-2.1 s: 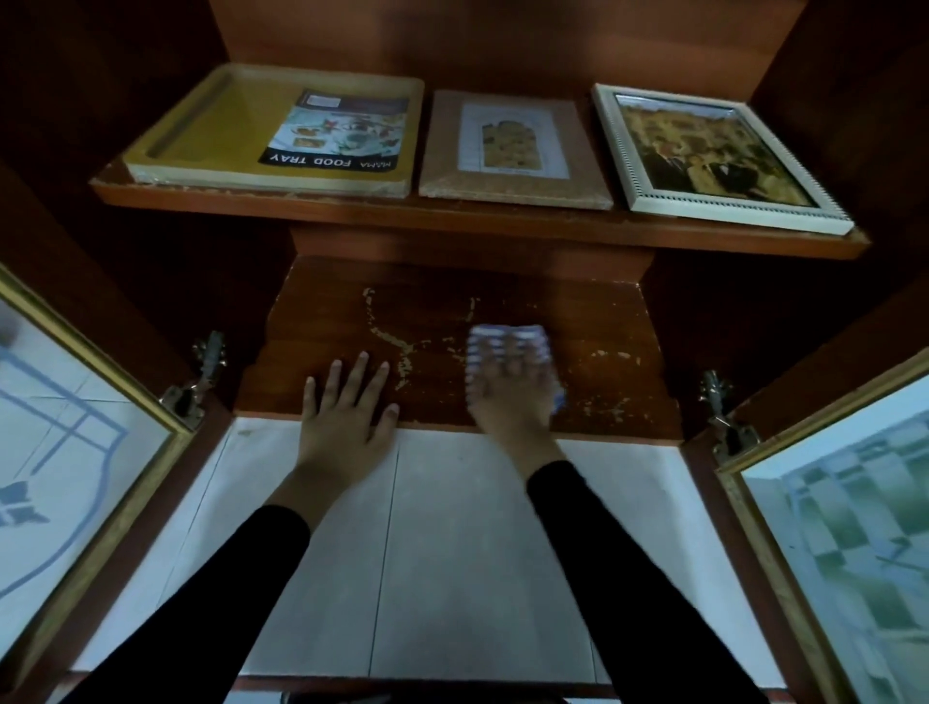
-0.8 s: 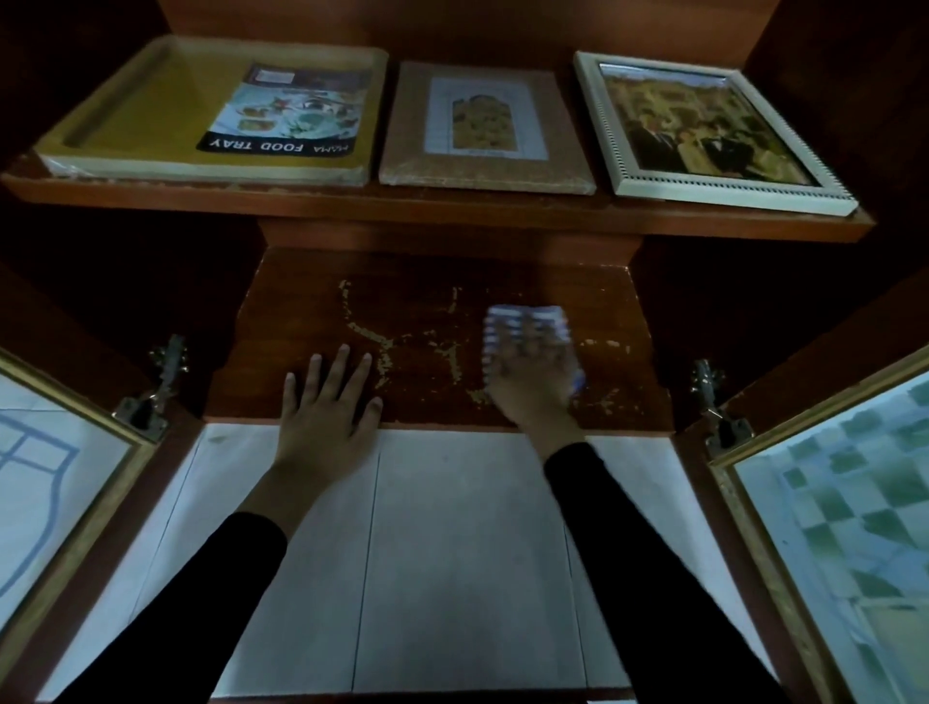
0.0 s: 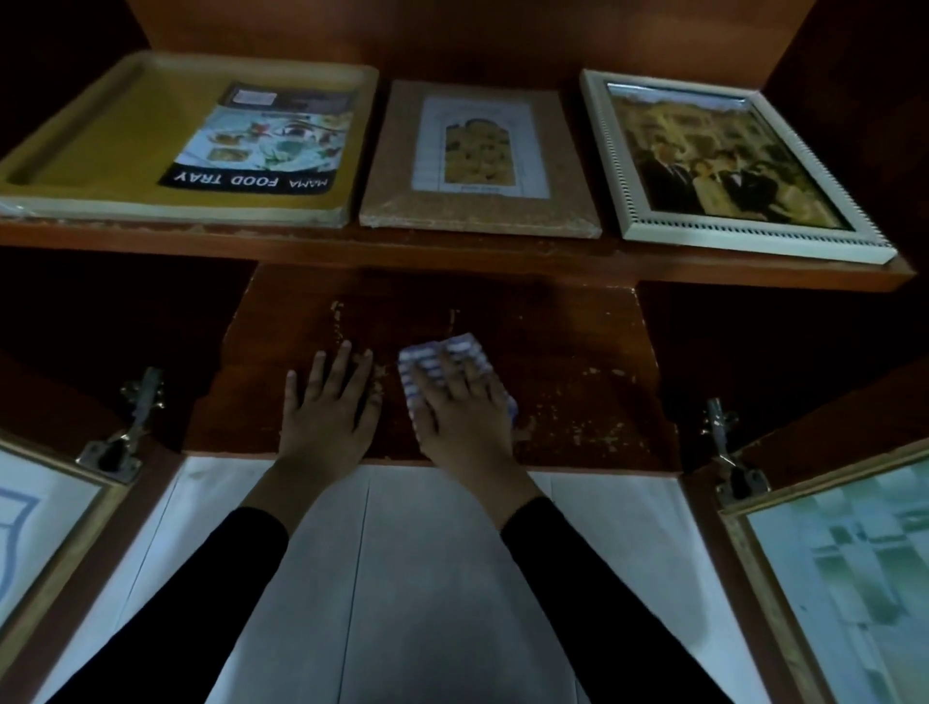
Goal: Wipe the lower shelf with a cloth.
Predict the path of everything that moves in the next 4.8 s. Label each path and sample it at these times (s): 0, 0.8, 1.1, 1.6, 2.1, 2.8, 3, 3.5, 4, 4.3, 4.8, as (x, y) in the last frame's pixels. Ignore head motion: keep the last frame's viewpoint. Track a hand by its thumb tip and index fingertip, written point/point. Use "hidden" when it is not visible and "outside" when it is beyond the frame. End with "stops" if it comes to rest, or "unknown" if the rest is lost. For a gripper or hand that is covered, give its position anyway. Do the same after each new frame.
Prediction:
blue and white checked cloth: (450, 372) (495, 355) (606, 317) (566, 340) (448, 302) (292, 333) (355, 301) (490, 314) (407, 338) (543, 358) (435, 366)
left hand: (375, 394)/(364, 347) (375, 396)/(365, 348) (377, 394)/(368, 346) (364, 402)/(354, 354) (296, 422)/(260, 379) (280, 439)/(256, 390) (281, 438)/(255, 390) (306, 423)/(280, 376) (333, 418)/(312, 369) (335, 418)/(313, 367) (348, 425)/(334, 371)
right hand: (419, 402)/(418, 371) (474, 372)/(469, 336) (575, 323)/(586, 293) (543, 351)/(545, 316) (410, 328)/(425, 306) (291, 355)/(268, 340) (335, 308)/(323, 282) (468, 322)/(471, 295) (384, 351)/(385, 315) (520, 367)/(519, 343) (403, 387)/(406, 352)

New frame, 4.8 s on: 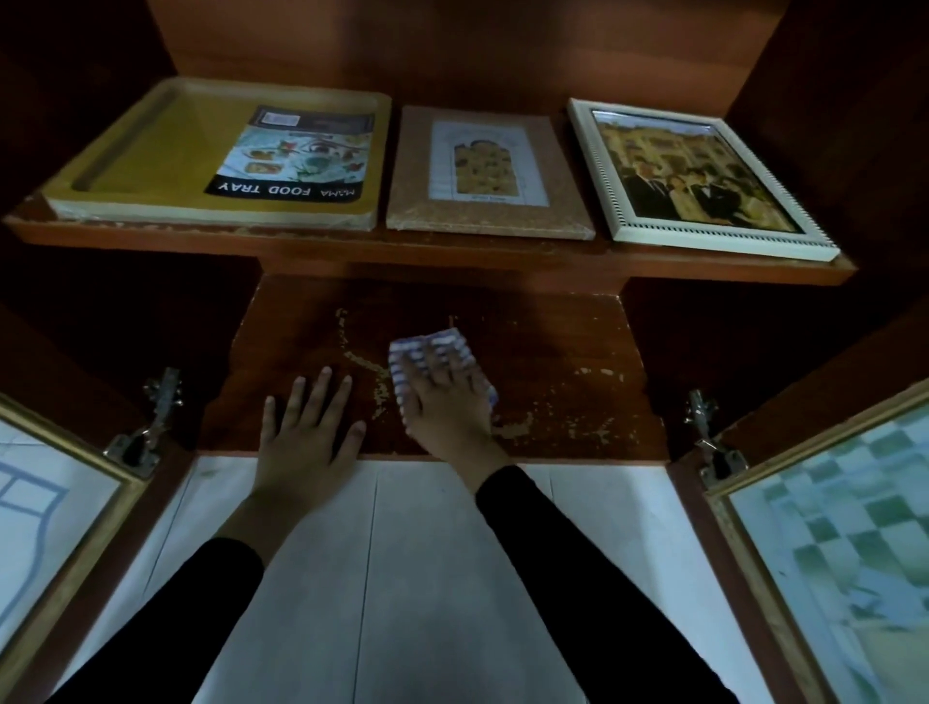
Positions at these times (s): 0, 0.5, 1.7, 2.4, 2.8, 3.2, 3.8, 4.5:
blue and white checked cloth: (437, 367) (531, 357) (580, 346) (586, 324) (381, 340) (593, 326) (527, 377) (370, 386)
left hand: (357, 423)/(340, 374) (387, 428)/(377, 375) (368, 413)/(356, 366) (344, 402)/(326, 356) (313, 405)/(293, 362) (328, 412)/(303, 365) (311, 428)/(291, 380) (265, 478)/(256, 425)
right hand: (408, 386)/(409, 355) (500, 366)/(511, 331) (550, 352)/(560, 320) (555, 330)/(560, 304) (359, 365)/(351, 335) (563, 331)/(571, 304) (508, 396)/(504, 372) (348, 414)/(339, 384)

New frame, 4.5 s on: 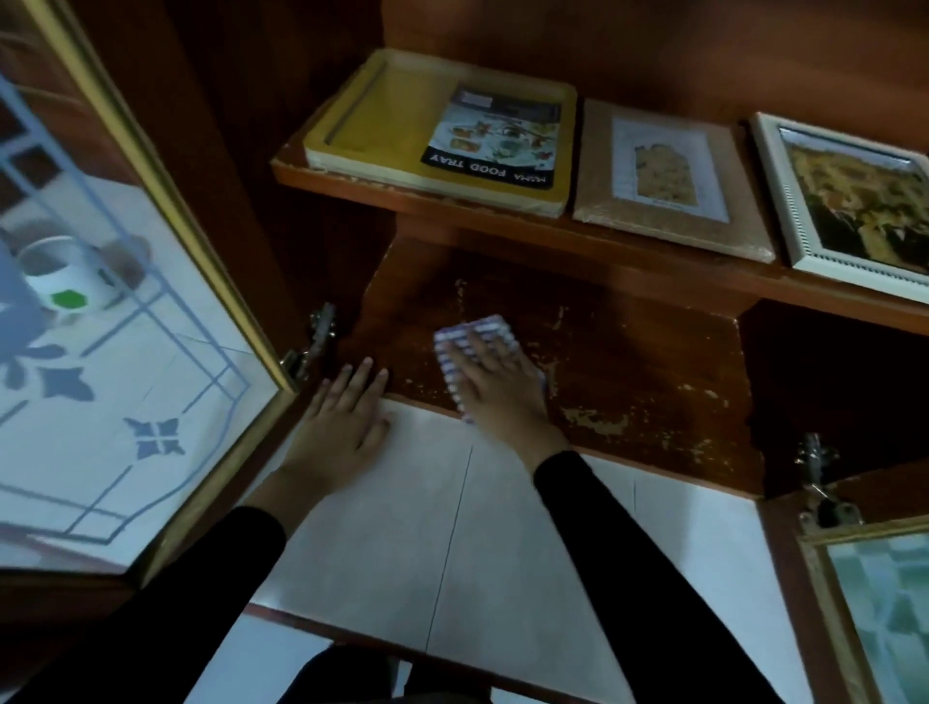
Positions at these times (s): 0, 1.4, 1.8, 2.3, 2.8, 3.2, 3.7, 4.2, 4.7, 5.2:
blue and white checked cloth: (482, 356) (446, 335) (457, 282) (481, 296) (508, 312) (704, 371) (449, 309) (633, 365) (554, 364) (579, 419)
left hand: (387, 415)/(379, 367) (387, 422)/(366, 373) (403, 401)/(387, 354) (452, 391)/(450, 353) (449, 391)/(437, 351) (453, 390)/(441, 345) (406, 398)/(388, 353) (443, 410)/(438, 363) (419, 415)/(413, 371) (414, 426)/(421, 375)
right hand: (461, 377)/(452, 348) (442, 362)/(419, 339) (425, 298)/(437, 262) unknown

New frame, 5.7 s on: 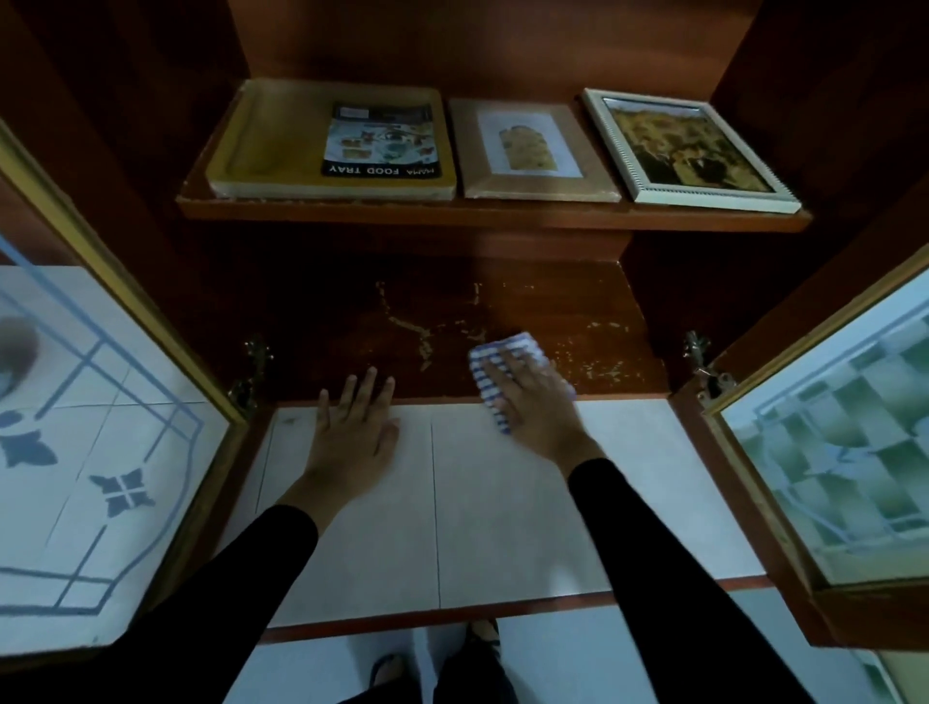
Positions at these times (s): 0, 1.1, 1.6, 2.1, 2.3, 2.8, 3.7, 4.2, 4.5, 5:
blue and white checked cloth: (514, 375) (608, 372) (374, 369) (543, 325) (604, 321) (447, 340) (446, 320) (567, 287) (412, 287) (534, 308)
left hand: (394, 420)/(387, 375) (437, 397)/(417, 362) (333, 417)/(308, 376) (367, 389)/(347, 352) (374, 380)/(357, 342) (381, 377)/(359, 343) (396, 379)/(373, 346) (395, 378)/(372, 344) (370, 391)/(344, 357) (406, 381)/(388, 346)
right hand: (500, 400)/(493, 372) (588, 391)/(585, 354) (353, 400)/(346, 359) (524, 330)/(527, 306) (579, 321)/(595, 302) (430, 352)/(424, 329) (435, 335)/(425, 312) (545, 289)/(555, 269) (390, 298)/(391, 276) (515, 314)/(513, 294)

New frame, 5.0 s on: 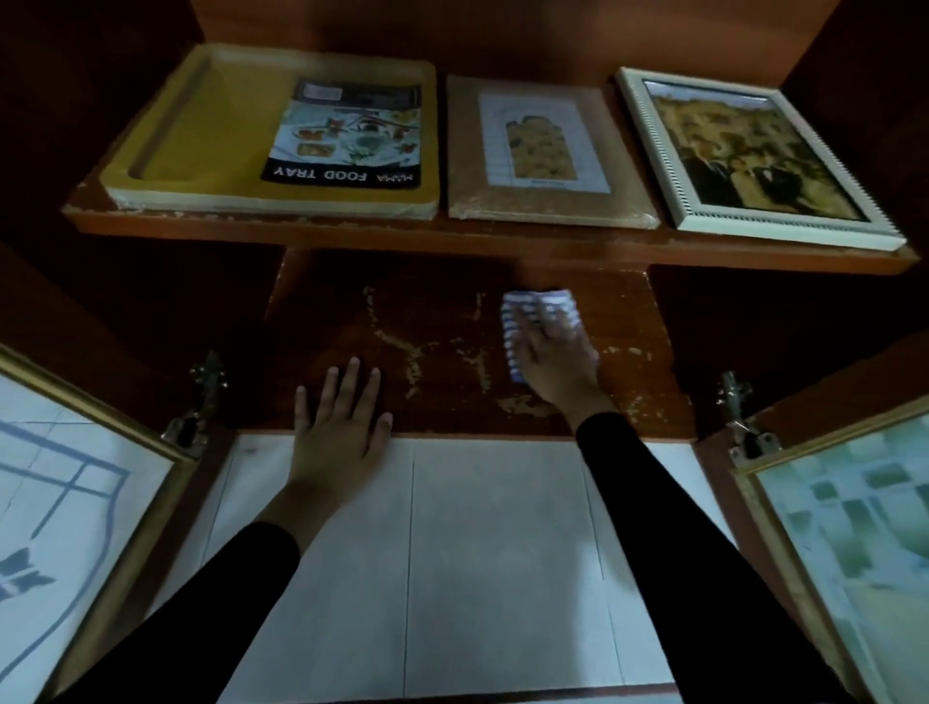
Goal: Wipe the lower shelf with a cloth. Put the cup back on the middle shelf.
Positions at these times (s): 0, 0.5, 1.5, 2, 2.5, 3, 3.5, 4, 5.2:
blue and white checked cloth: (543, 328) (552, 361) (507, 403) (488, 485) outside outside outside outside (21, 484)
left hand: (384, 415)/(370, 367) (402, 422)/(387, 375) (414, 436)/(393, 392) (406, 496)/(418, 459) outside outside outside outside outside
right hand: (520, 335)/(520, 308) (522, 367)/(539, 334) (495, 432)/(476, 382) (500, 508)/(487, 461) outside outside outside outside outside

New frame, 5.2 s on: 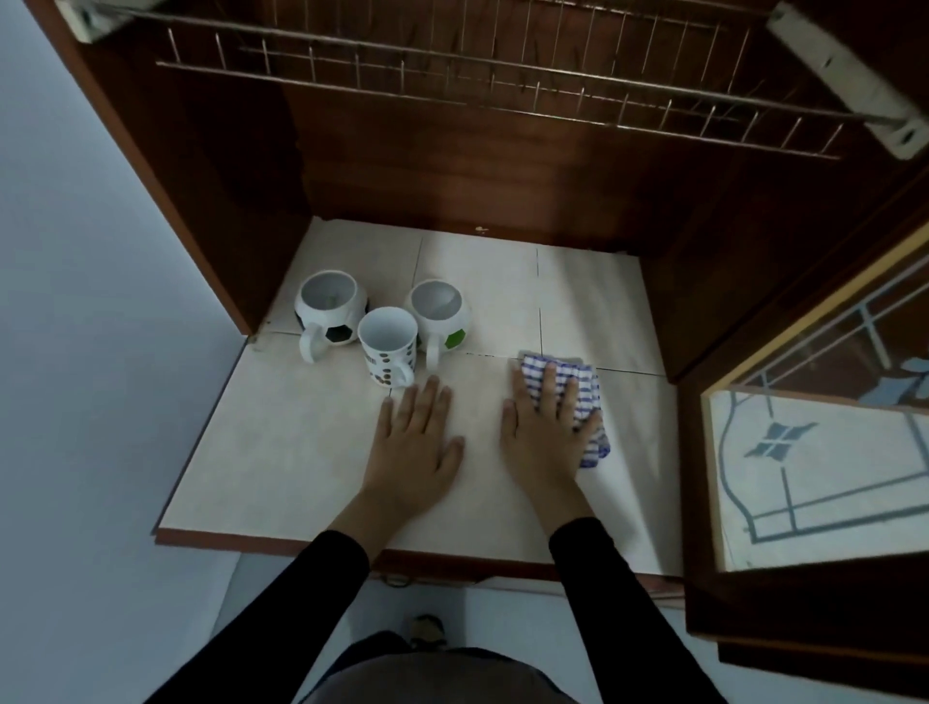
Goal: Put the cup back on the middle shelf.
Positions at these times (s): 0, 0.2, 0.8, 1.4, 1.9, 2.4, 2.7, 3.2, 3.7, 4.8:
black and white soccer ball mug: (331, 309) (331, 309) (331, 309) (330, 307) (331, 306) (311, 344) (313, 403) (451, 552) outside outside
white mug with dark dotted pattern: (389, 345) (389, 345) (389, 345) (390, 345) (388, 345) (385, 376) (413, 433) (563, 593) outside outside
left hand: (458, 437)/(444, 392) (457, 437)/(443, 391) (355, 441)/(367, 413) (313, 332)/(321, 354) (317, 318)/(336, 352) (292, 350)/(300, 393) (288, 412)/(285, 463) (415, 577)/(407, 642) outside outside
right hand: (509, 402)/(520, 362) (513, 388)/(521, 350) (422, 452)/(441, 410) (403, 359)/(383, 375) (390, 360)/(368, 379) (395, 391)/(373, 414) (424, 463)/(395, 482) (575, 648)/(536, 676) outside outside

